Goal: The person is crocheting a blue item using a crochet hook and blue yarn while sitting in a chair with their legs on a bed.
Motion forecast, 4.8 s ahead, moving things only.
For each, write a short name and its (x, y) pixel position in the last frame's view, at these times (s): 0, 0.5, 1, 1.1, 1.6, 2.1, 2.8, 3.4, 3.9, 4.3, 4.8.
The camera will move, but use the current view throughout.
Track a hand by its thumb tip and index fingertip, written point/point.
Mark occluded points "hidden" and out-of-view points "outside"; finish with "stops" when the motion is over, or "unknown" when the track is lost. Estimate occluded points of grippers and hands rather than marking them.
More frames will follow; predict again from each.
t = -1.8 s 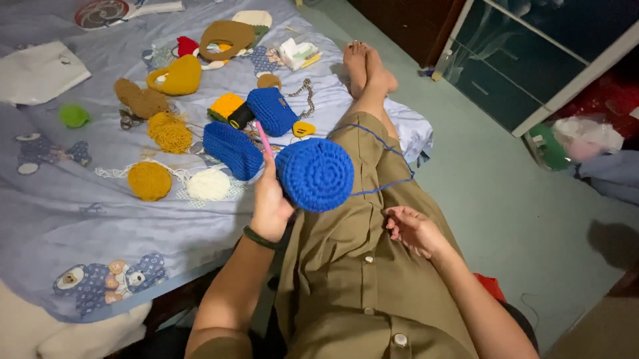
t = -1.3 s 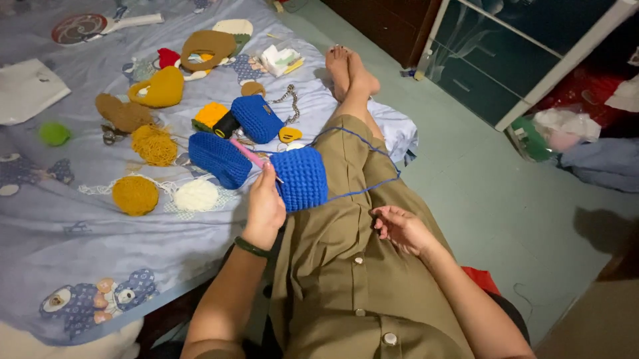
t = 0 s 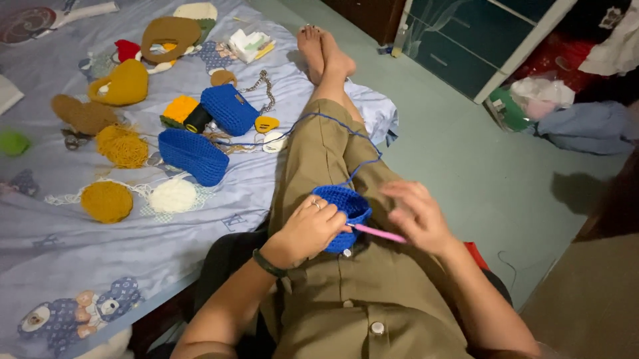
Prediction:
round blue crocheted basket: (341, 214) (334, 217) (356, 227) (366, 236) (347, 230) (342, 221) (343, 220) (344, 219) (336, 226) (330, 216) (323, 199)
pink-handled crochet hook: (375, 232) (357, 223) (388, 208) (397, 206) (383, 208) (358, 217) (361, 218) (366, 213) (359, 217) (359, 220) (348, 215)
blue yarn strand: (371, 145) (371, 145) (269, 168) (245, 169) (275, 190) (183, 254) stops
left hand: (351, 229)/(337, 222) (342, 230)/(334, 213) (226, 157)/(228, 162) (178, 151)/(185, 157) (201, 156)/(198, 162) (342, 220)/(343, 214) (343, 231)/(347, 197) (347, 225)/(347, 206) (336, 231)/(337, 208) (337, 230)/(339, 211) (339, 223)/(340, 206)
right hand: (388, 213)/(382, 191) (354, 233)/(353, 212) (382, 219)/(383, 213) (394, 214)/(391, 207) (373, 224)/(370, 208) (356, 226)/(346, 208) (359, 226)/(352, 207) (366, 219)/(360, 205) (374, 223)/(357, 215) (381, 223)/(364, 222) (363, 223)/(349, 216)

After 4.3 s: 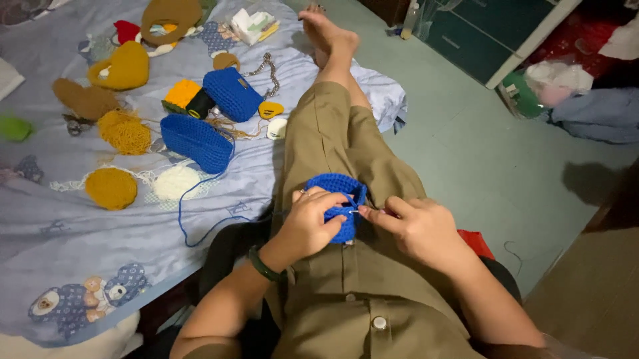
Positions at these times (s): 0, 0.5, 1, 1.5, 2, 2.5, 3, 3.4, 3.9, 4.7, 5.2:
round blue crocheted basket: (336, 206) (329, 189) (334, 185) (336, 184) (333, 195) (340, 198) (346, 193) (353, 218) (353, 223) (353, 231) (350, 224)
pink-handled crochet hook: (366, 211) (355, 206) (354, 202) (359, 204) (367, 214) (360, 206) (363, 201) (364, 209) (388, 216) (360, 221) (373, 221)
left hand: (344, 221)/(346, 202) (345, 214)/(346, 197) (346, 200)/(336, 188) (338, 207)/(336, 191) (334, 212)/(333, 210) (339, 212)/(342, 204) (351, 204)/(351, 187) (366, 218)/(363, 198) (359, 234)/(349, 220) (369, 241)/(341, 232) (350, 230)/(344, 223)
right hand: (389, 215)/(371, 213) (370, 214)/(356, 207) (355, 207)/(352, 204) (355, 211)/(359, 209) (371, 219)/(376, 213) (361, 212)/(352, 200) (363, 207)/(359, 191) (370, 216)/(362, 206) (400, 217)/(397, 221) (362, 227)/(344, 213) (392, 226)/(370, 221)

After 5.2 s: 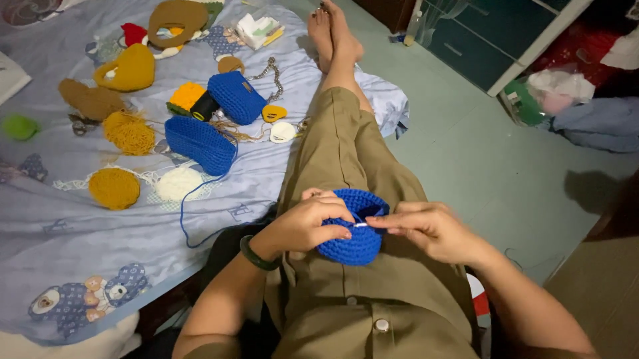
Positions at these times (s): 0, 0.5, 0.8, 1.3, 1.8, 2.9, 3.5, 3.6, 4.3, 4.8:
round blue crocheted basket: (351, 227) (345, 206) (338, 191) (340, 183) (350, 195) (350, 212) (353, 204) (356, 210) (343, 231) (342, 234)
pink-handled crochet hook: (374, 224) (379, 210) (369, 204) (370, 204) (372, 210) (364, 210) (364, 201) (360, 205) (382, 215) (369, 224)
blue yarn strand: (190, 245) (191, 245) (188, 245) (190, 246) (189, 245) (189, 246) (188, 246) (190, 246) (197, 240) (198, 235)
left hand: (351, 233)/(346, 227) (362, 223)/(350, 215) (360, 210)/(347, 202) (359, 207)/(348, 199) (358, 215)/(347, 205) (347, 220)/(341, 213) (355, 209)/(346, 188) (361, 213)/(351, 191) (353, 234)/(343, 220) (352, 233)/(340, 221)
right hand: (393, 230)/(372, 224) (396, 220)/(377, 214) (368, 211)/(361, 198) (369, 213)/(370, 211) (370, 217)/(375, 221) (369, 219)/(358, 206) (366, 208)/(356, 192) (364, 208)/(355, 194) (395, 218)/(390, 219) (375, 227)/(357, 213)

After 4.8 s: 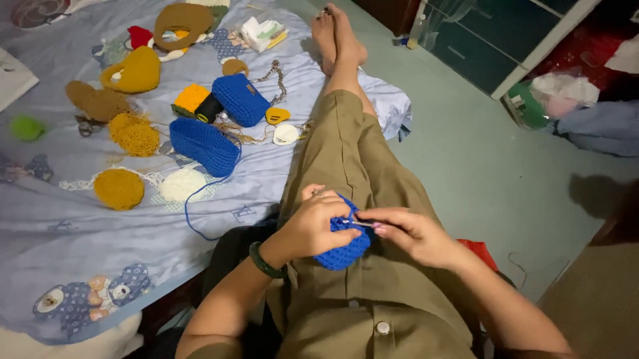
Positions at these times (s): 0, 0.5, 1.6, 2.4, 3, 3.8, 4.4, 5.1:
round blue crocheted basket: (344, 235) (340, 236) (344, 195) (343, 205) (343, 199) (343, 230) (349, 240) (341, 235)
pink-handled crochet hook: (371, 225) (365, 217) (369, 204) (366, 217) (367, 205) (386, 214) (378, 225) (369, 222)
blue yarn strand: (202, 235) (198, 234) (198, 230) (201, 228) (201, 225) (202, 217) (206, 214) (206, 213)
left hand: (354, 234)/(343, 222) (355, 240)/(342, 219) (362, 215)/(346, 204) (348, 221)/(346, 214) (356, 209)/(351, 181) (358, 231)/(348, 218) (361, 235)/(349, 225) (346, 239)/(340, 224)
right hand: (377, 228)/(360, 215) (372, 221)/(357, 210) (371, 210)/(369, 193) (378, 224)/(361, 209) (370, 209)/(363, 197) (397, 217)/(392, 221) (386, 226)/(368, 211) (385, 227)/(367, 220)

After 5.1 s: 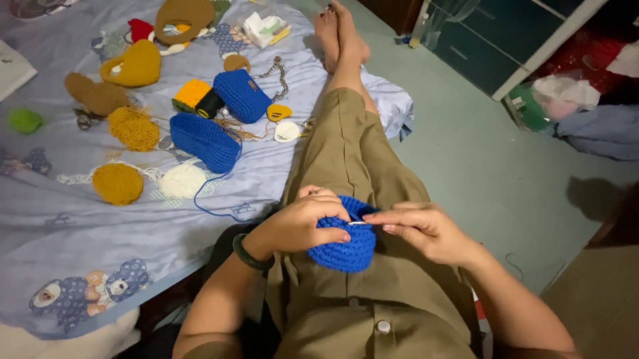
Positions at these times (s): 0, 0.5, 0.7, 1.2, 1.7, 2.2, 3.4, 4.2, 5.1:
round blue crocheted basket: (343, 235) (344, 206) (337, 184) (339, 209) (345, 208) (344, 227) (349, 230) (342, 196) (352, 209)
pink-handled crochet hook: (372, 222) (378, 210) (364, 199) (398, 195) (391, 202) (371, 216) (371, 223) (369, 203) (373, 212)
left hand: (349, 239)/(342, 224) (355, 220)/(340, 212) (357, 208)/(341, 202) (344, 207)/(338, 194) (346, 208)/(341, 197) (350, 217)/(343, 211) (345, 234)/(344, 222) (368, 218)/(356, 208) (350, 224)/(349, 217)
right hand: (388, 228)/(370, 221) (392, 222)/(376, 216) (376, 213)/(361, 203) (409, 207)/(409, 210) (396, 207)/(384, 200) (380, 223)/(364, 210) (384, 228)/(365, 220) (375, 211)/(373, 199) (380, 214)/(361, 205)

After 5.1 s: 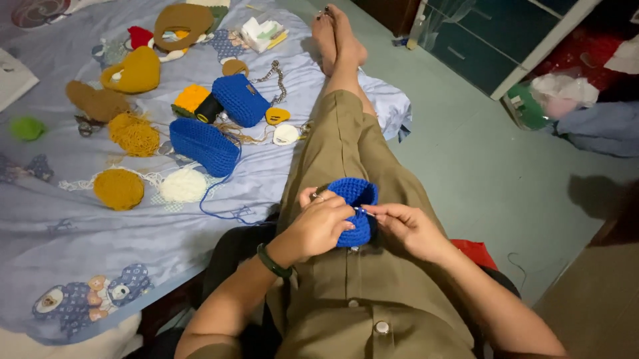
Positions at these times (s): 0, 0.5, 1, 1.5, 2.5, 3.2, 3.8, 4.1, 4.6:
round blue crocheted basket: (351, 210) (356, 206) (352, 221) (344, 236) (340, 232) (328, 189) (345, 206) (349, 212) (352, 210)
pink-handled crochet hook: (371, 213) (373, 206) (366, 210) (386, 220) (359, 219) (358, 203) (376, 214) (370, 220) (372, 208)
left hand: (350, 225)/(349, 218) (359, 215)/(358, 191) (368, 223)/(356, 202) (355, 240)/(351, 225) (340, 241)/(332, 224) (360, 216)/(346, 210) (353, 223)/(350, 214) (351, 224)/(347, 217) (357, 219)/(353, 188)
right hand: (379, 215)/(360, 207) (382, 214)/(369, 205) (370, 219)/(362, 207) (396, 221)/(393, 225) (369, 220)/(352, 216) (374, 217)/(359, 210) (400, 220)/(383, 213) (381, 224)/(363, 206) (378, 209)/(363, 201)

